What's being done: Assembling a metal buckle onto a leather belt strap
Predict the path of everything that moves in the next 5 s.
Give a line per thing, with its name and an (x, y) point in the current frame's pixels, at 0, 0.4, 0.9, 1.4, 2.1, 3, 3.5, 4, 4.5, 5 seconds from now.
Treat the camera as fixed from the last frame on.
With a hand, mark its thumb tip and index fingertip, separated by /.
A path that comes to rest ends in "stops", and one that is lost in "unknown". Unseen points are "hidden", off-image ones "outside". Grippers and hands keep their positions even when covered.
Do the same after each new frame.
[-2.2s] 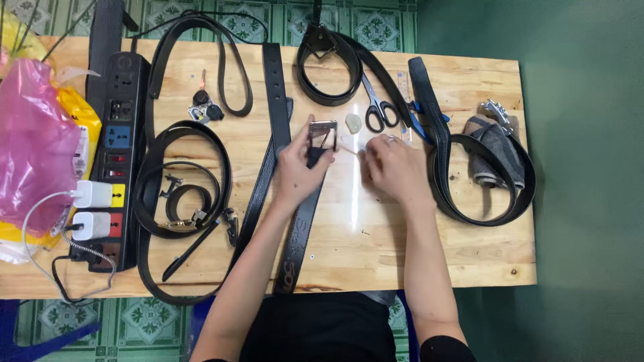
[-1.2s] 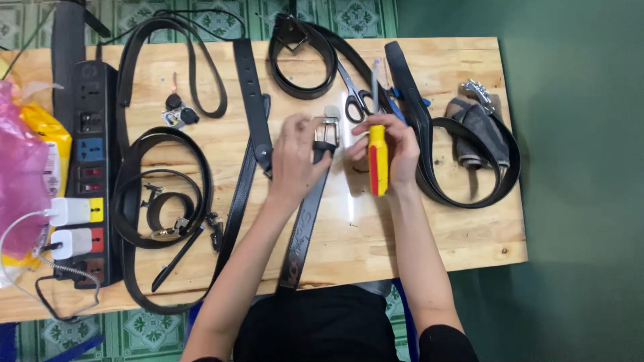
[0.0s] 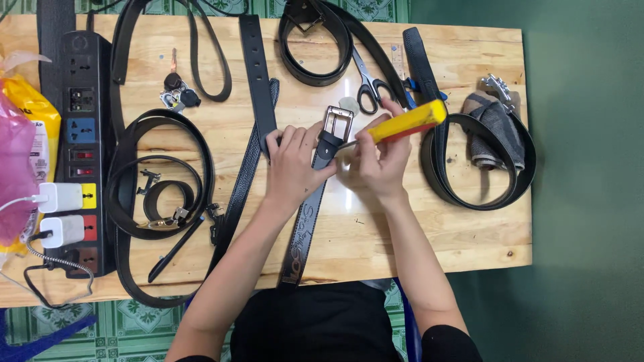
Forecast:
yellow and red screwdriver: (394, 128) (401, 145) (424, 140) (408, 142) (391, 143) (373, 114) (372, 124) (371, 126) (369, 134) (359, 130)
silver metal pin buckle: (337, 123) (342, 131) (363, 141) (361, 136) (351, 131) (338, 127) stops
small folded black leather tab: (327, 147) (326, 153) (351, 157) (351, 155) (340, 151) (329, 148) stops
black belt strap with lettering: (305, 219) (304, 224) (319, 221) (319, 225) (312, 225) (307, 220) stops
left hand: (333, 161)/(322, 125) (331, 164)/(328, 136) (343, 170)/(344, 144) (341, 169)/(343, 142) (336, 164)/(339, 137) (325, 159)/(327, 130) (325, 159)/(327, 131) (325, 158)/(327, 131) (324, 156)/(329, 136) (322, 156)/(330, 142)
right hand: (361, 128)/(384, 98) (374, 141)/(391, 121) (399, 142)/(418, 114) (384, 145)/(402, 115) (353, 143)/(378, 115) (333, 148)/(348, 110) (333, 148)/(340, 118) (336, 145)/(340, 124) (339, 147)/(347, 123) (339, 146)/(341, 130)

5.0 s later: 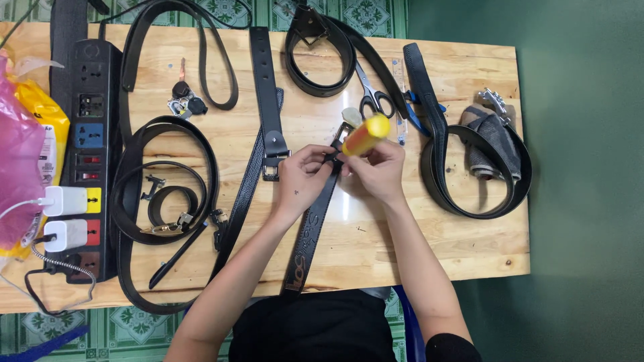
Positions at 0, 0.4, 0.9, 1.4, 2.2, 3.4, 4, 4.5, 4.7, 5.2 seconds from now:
yellow and red screwdriver: (362, 139) (386, 139) (408, 126) (399, 113) (394, 101) (371, 119) (370, 115) stops
silver metal pin buckle: (343, 135) (344, 137) (351, 140) (351, 144) (354, 145) (350, 137) stops
left hand: (326, 163)/(333, 150) (330, 165)/(337, 152) (338, 165)/(343, 156) (339, 163)/(336, 158) (328, 152)/(324, 156) (330, 151)/(327, 154) (329, 148)/(331, 150) (328, 149)/(330, 153) (330, 152)/(332, 154) (314, 139)/(318, 140)
right hand: (342, 153)/(345, 138) (345, 148)/(350, 129) (365, 136)/(372, 117) (362, 134)/(370, 117) (368, 123)/(373, 113) (331, 168)/(360, 155) (333, 170)/(363, 153) (336, 171)/(367, 152) (335, 167)/(368, 151) (334, 163)/(366, 151)

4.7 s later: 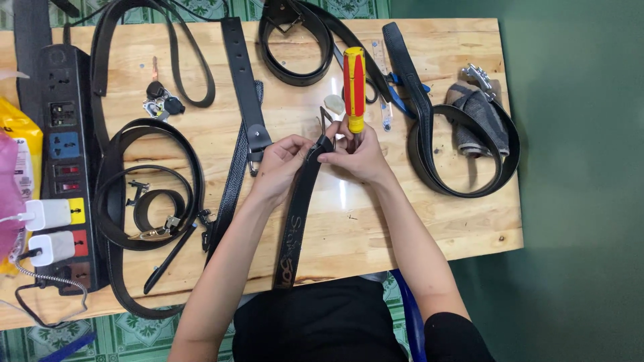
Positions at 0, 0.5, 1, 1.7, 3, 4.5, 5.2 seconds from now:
yellow and red screwdriver: (354, 99) (351, 98) (330, 108) (367, 82) (429, 80) (387, 158) (386, 163)
silver metal pin buckle: (327, 123) (328, 123) (321, 124) (330, 125) (337, 126) (313, 114) (281, 105)
small folded black leather tab: (321, 148) (319, 145) (310, 145) (316, 143) (328, 144) (293, 131) (283, 134)
small silver screw post: hidden (296, 143) (295, 159) hidden hidden hidden hidden
left hand: (312, 142)/(314, 145) (293, 131)/(298, 132) (284, 130)/(279, 120) (291, 132)/(301, 130) (331, 151)/(326, 131) (292, 142)/(285, 123) (272, 136)/(282, 117)
right hand: (318, 157)/(350, 139) (317, 154)/(348, 139) (313, 144)/(336, 134) (372, 102)/(378, 88) (407, 101)/(427, 90) (378, 179)/(396, 157) (354, 160)/(345, 134)

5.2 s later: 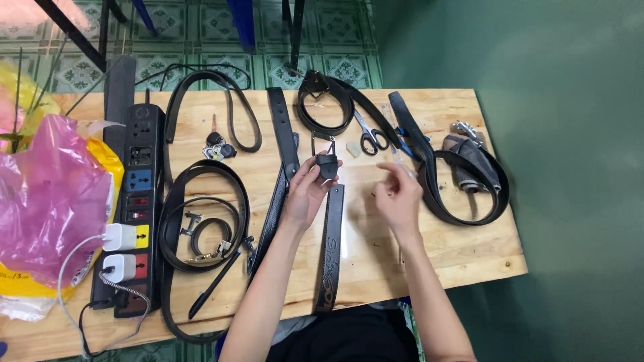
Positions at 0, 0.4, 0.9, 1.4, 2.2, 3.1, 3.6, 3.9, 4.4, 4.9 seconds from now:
silver metal pin buckle: (323, 146) (322, 145) (326, 145) (351, 160) (359, 165) (359, 162) (349, 164) (346, 166) (324, 171) (322, 171)
small folded black leather tab: (326, 167) (325, 165) (329, 165) (336, 174) (336, 170) (343, 173) (335, 167) (333, 164) (337, 164) (358, 161)
left hand: (319, 168)/(326, 154) (317, 164)/(324, 151) (321, 163)/(329, 152) (325, 165)/(337, 161) (335, 171)/(335, 157) (342, 172)/(339, 170) (332, 168)/(333, 169) (324, 168)/(329, 161) (329, 169)/(326, 165) (317, 164)/(318, 164)
right hand: (383, 187)/(377, 165) (371, 168)/(377, 134) (380, 117)/(383, 105) (349, 163)/(353, 161) (347, 175)/(369, 175) (352, 171)/(365, 167) (348, 168)/(348, 169) (346, 170)/(349, 149) (343, 173)/(343, 153) (353, 161)/(362, 154)

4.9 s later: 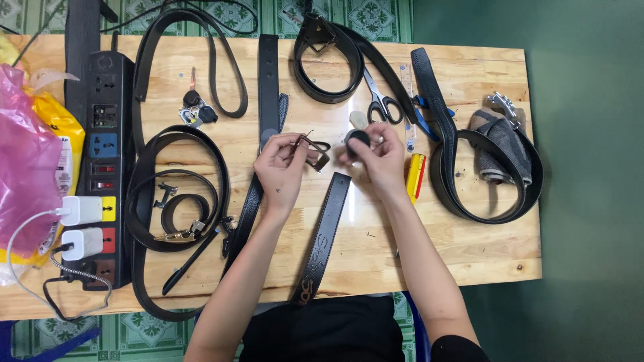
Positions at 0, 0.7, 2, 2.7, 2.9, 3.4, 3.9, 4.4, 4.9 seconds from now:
silver metal pin buckle: (312, 152) (316, 153) (330, 164) (323, 156) (317, 150) (303, 150) (308, 153) (309, 155) (311, 159)
small folded black leather tab: (357, 142) (360, 140) (352, 146) (353, 147) (348, 147) (339, 155) (337, 154) (339, 154) (344, 150)
left hand: (305, 143)/(305, 144) (322, 152)/(319, 144) (330, 153)/(326, 140) (316, 146)/(314, 134) (307, 141)/(304, 130) (298, 142)/(302, 133) (298, 142)/(300, 133) (303, 145)/(305, 138) (306, 146)/(307, 138)
right hand: (350, 143)/(362, 135) (345, 144)/(352, 131) (335, 156)/(344, 135) (362, 144)/(349, 130) (358, 147)/(351, 126) (341, 163)/(331, 140) (340, 159)/(330, 139) (342, 158)/(334, 138) (335, 158)/(339, 134)

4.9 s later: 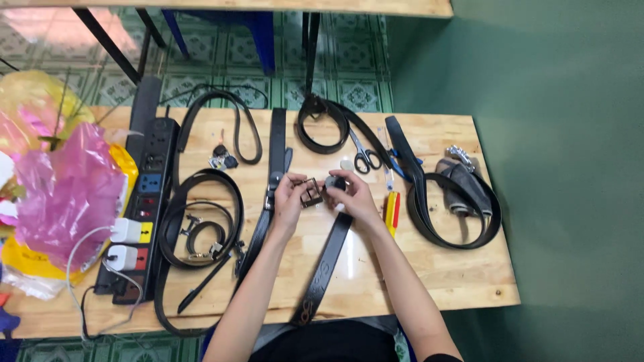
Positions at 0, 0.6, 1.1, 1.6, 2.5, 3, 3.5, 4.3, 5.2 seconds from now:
silver metal pin buckle: (310, 193) (316, 194) (320, 190) (323, 189) (324, 186) (319, 184) (322, 186) (315, 181) (310, 185)
left hand: (307, 183)/(307, 177) (314, 186)/(314, 179) (315, 186)/(313, 176) (317, 186)/(314, 177) (321, 189)/(315, 178) (315, 186)/(311, 176) (315, 185)/(313, 181) (319, 190)/(307, 170) (318, 190)/(307, 172)
right hand: (329, 191)/(331, 174) (325, 194)/(328, 184) (323, 201)/(326, 197) (322, 198)/(324, 195) (328, 189)/(335, 193) (327, 194)/(327, 194) (326, 196)/(329, 197) (323, 195)/(324, 192) (327, 196)/(329, 177)

